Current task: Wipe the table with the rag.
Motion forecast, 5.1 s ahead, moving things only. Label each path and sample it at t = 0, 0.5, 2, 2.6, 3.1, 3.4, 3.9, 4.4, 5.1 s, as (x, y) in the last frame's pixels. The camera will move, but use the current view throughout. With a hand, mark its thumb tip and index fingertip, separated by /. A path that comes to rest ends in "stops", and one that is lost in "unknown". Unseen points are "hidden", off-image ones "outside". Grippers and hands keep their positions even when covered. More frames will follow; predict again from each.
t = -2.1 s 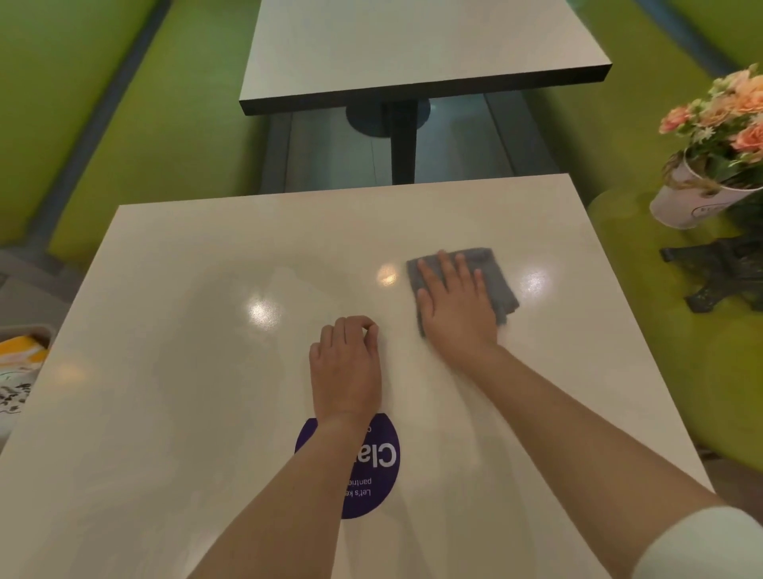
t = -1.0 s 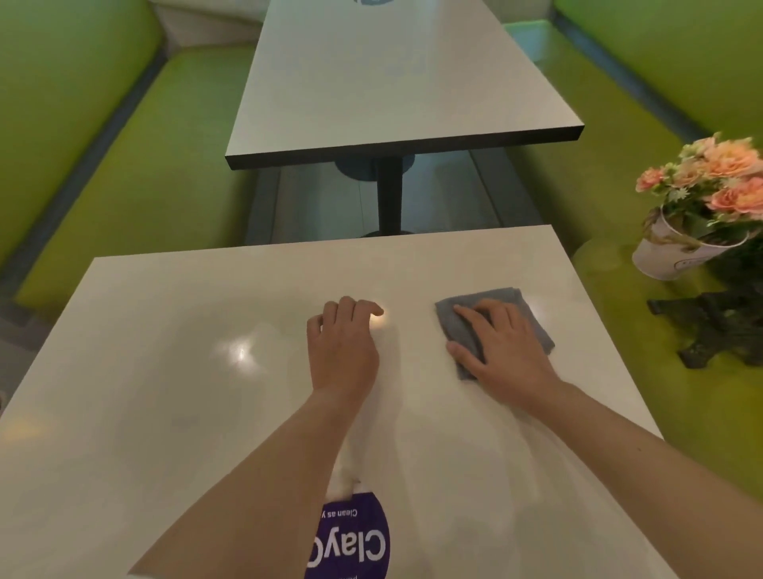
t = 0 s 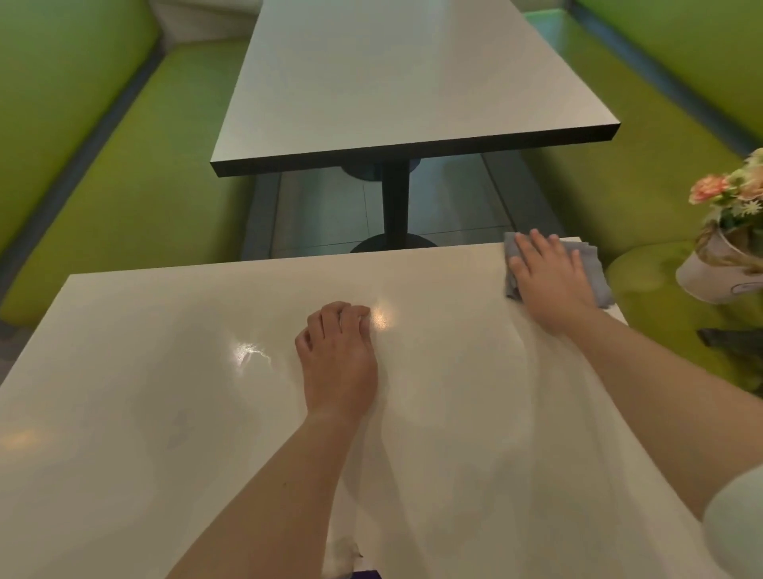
gray folded rag: (557, 271) (416, 287) (594, 336) (554, 379) (486, 445) (519, 472) (568, 520) (610, 565) outside
left hand: (355, 325)/(359, 317) (353, 325)/(351, 323) (368, 351)/(376, 340) (364, 438)/(368, 425) (343, 516)/(354, 496) (331, 553)/(350, 513) outside/(323, 568) stops
right hand: (520, 259)/(520, 233) (377, 282)/(375, 254) (559, 318)/(568, 287) (520, 371)/(508, 332) (437, 440)/(435, 390) (470, 470)/(458, 415) (515, 508)/(511, 443) (564, 566)/(538, 481) outside/(426, 558)

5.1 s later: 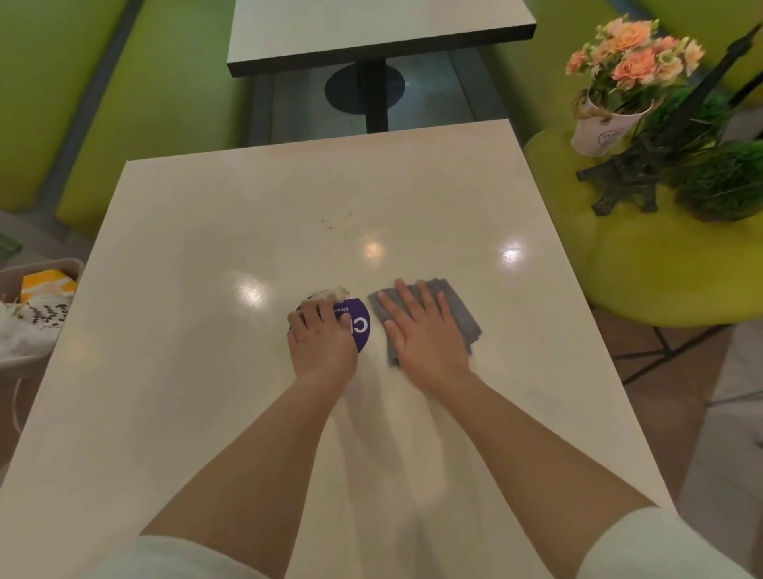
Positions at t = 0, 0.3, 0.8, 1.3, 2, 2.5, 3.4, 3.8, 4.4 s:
gray folded rag: (424, 320) (568, 315) (426, 366) (565, 381) (597, 425) (471, 447) (559, 505) (542, 541) outside
left hand: (339, 315)/(325, 300) (340, 317)/(324, 304) (353, 352)/(348, 326) (341, 381)/(346, 343) (360, 387)/(347, 350) (365, 398)/(351, 360) (365, 499)/(338, 449) (375, 499)/(340, 447) (421, 575)/(380, 506)
right hand: (394, 319)/(387, 292) (537, 305)/(540, 276) (389, 364)/(389, 331) (529, 357)/(546, 328) (557, 409)/(569, 370) (431, 446)/(431, 398) (520, 498)/(513, 437) (499, 529)/(500, 470) (621, 574)/(622, 506)

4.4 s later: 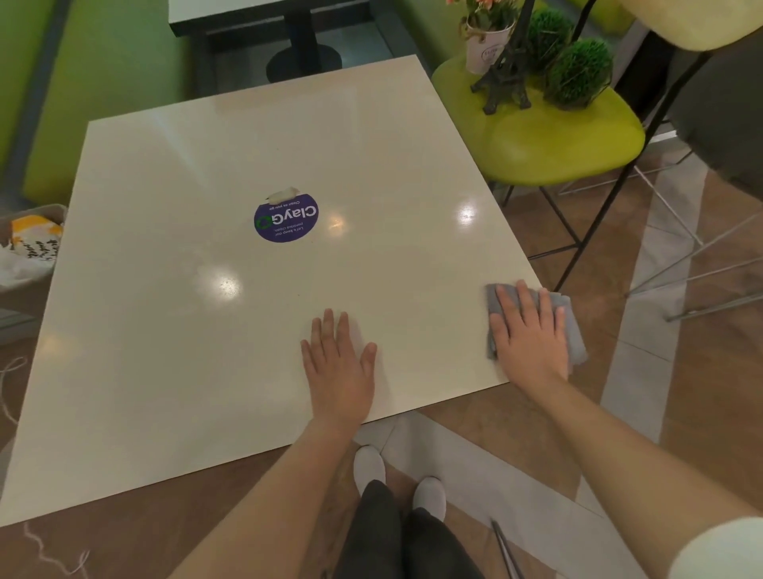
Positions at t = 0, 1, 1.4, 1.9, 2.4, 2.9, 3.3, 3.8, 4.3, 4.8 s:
gray folded rag: (534, 326) (419, 379) (420, 365) (351, 366) (261, 367) (323, 325) (291, 310) (257, 296) (342, 252) (321, 230)
left hand: (369, 343)/(339, 320) (349, 341)/(340, 317) (242, 366)/(256, 339) (208, 365)/(198, 337) (201, 356)/(202, 337) (199, 334)/(198, 314) (201, 328)/(193, 322) (197, 298)/(197, 281) (216, 257)/(207, 234) (217, 259)/(210, 239)
right hand: (501, 316)/(506, 287) (382, 384)/(382, 351) (382, 357)/(400, 322) (320, 361)/(333, 326) (220, 368)/(235, 338) (289, 311)/(311, 284) (257, 309)/(270, 279) (220, 294)/(234, 267) (316, 240)/(331, 215) (294, 224)/(301, 204)

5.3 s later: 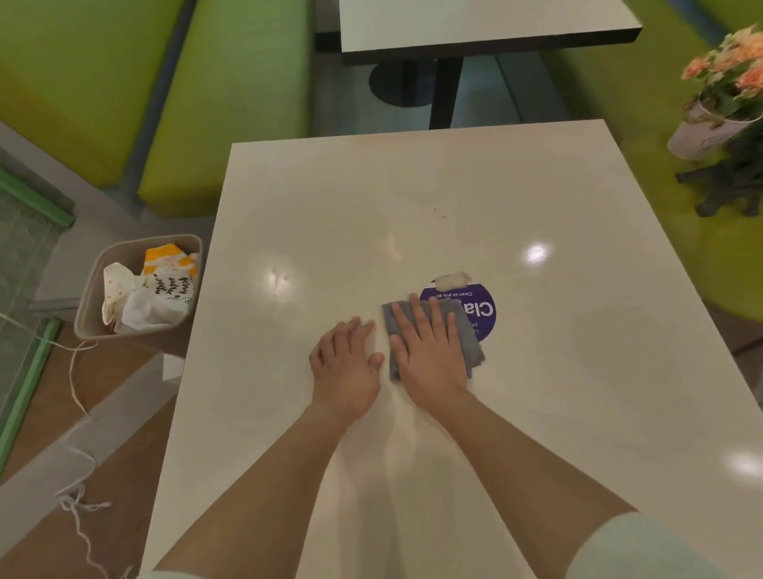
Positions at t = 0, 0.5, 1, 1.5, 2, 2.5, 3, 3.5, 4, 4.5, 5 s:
gray folded rag: (432, 339) (488, 338) (380, 276) (393, 243) (465, 219) (447, 200) (392, 192) (474, 171) (423, 161) (402, 149) (427, 151)
left hand: (374, 348)/(364, 315) (354, 318)/(362, 313) (334, 270)/(334, 245) (343, 238)/(340, 210) (348, 216)/(346, 196) (346, 214)/(345, 197) (352, 204)/(346, 212) (346, 183)/(334, 164) stops
right hand: (398, 337)/(399, 308) (456, 320)/(470, 298) (343, 274)/(350, 252) (361, 232)/(371, 213) (439, 207)/(451, 185) (422, 193)/(424, 175) (365, 185)/(368, 164) (450, 161)/(458, 142) (398, 155)/(398, 136) (374, 143)/(378, 124) (401, 141)/(409, 123)

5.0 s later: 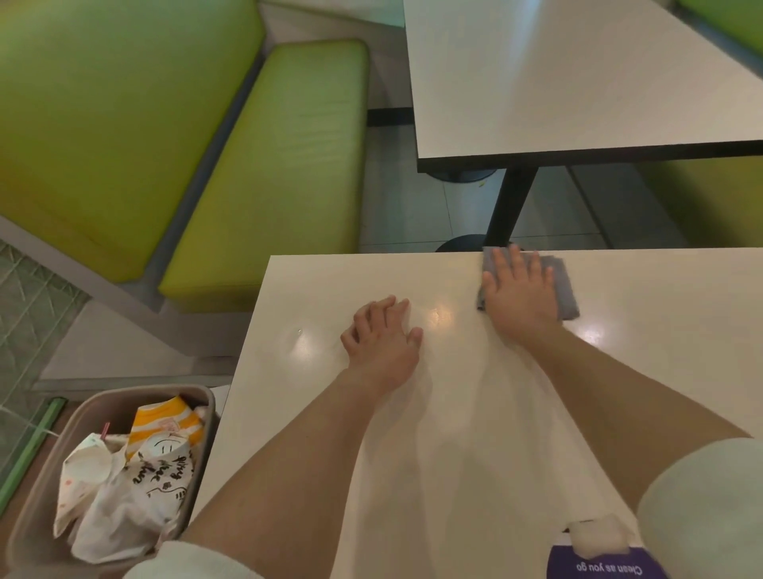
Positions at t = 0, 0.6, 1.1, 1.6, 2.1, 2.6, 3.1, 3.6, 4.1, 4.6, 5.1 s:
gray folded rag: (527, 284) (502, 297) (443, 315) (372, 282) (433, 277) (337, 277) (311, 305) (441, 347) (298, 358) (272, 390) (405, 402)
left hand: (412, 325)/(402, 297) (329, 324)/(344, 301) (274, 338)/(267, 304) (279, 339)/(251, 321) (278, 340)/(249, 319) (278, 336)/(253, 315) (278, 339)/(265, 328) (233, 385)/(245, 389) (228, 397)/(244, 377) (205, 399)/(231, 405) (215, 447)/(233, 425)
right hand: (491, 270)/(500, 244) (466, 285)/(473, 258) (407, 308)/(410, 276) (335, 278)/(344, 251) (403, 263)/(413, 241) (304, 271)/(303, 250) (275, 304)/(276, 278) (408, 331)/(416, 300) (261, 354)/(256, 326) (219, 394)/(228, 361) (364, 387)/(375, 349)

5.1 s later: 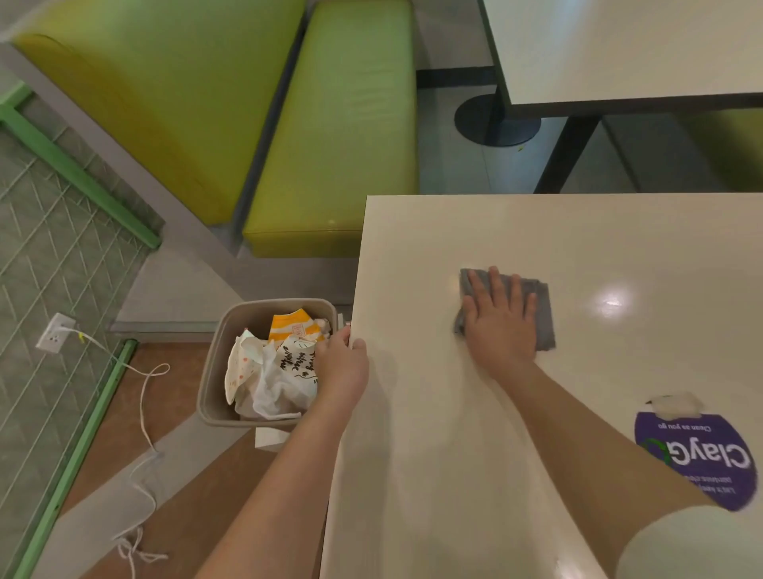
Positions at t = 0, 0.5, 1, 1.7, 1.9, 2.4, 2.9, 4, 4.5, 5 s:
gray folded rag: (505, 310) (460, 341) (407, 393) (445, 411) (387, 435) (548, 439) (456, 530) outside outside outside
left hand: (354, 339)/(359, 328) (344, 364)/(353, 345) (335, 369)/(348, 380) (327, 406)/(345, 423) (327, 416)/(341, 423) (321, 459)/(326, 461) (326, 523)/(341, 511) outside outside outside
right hand: (471, 298)/(476, 270) (426, 339)/(419, 309) (371, 394)/(374, 360) (410, 417)/(415, 377) (350, 457)/(352, 418) (507, 435)/(520, 389) (425, 550)/(413, 487) outside/(508, 561) outside outside

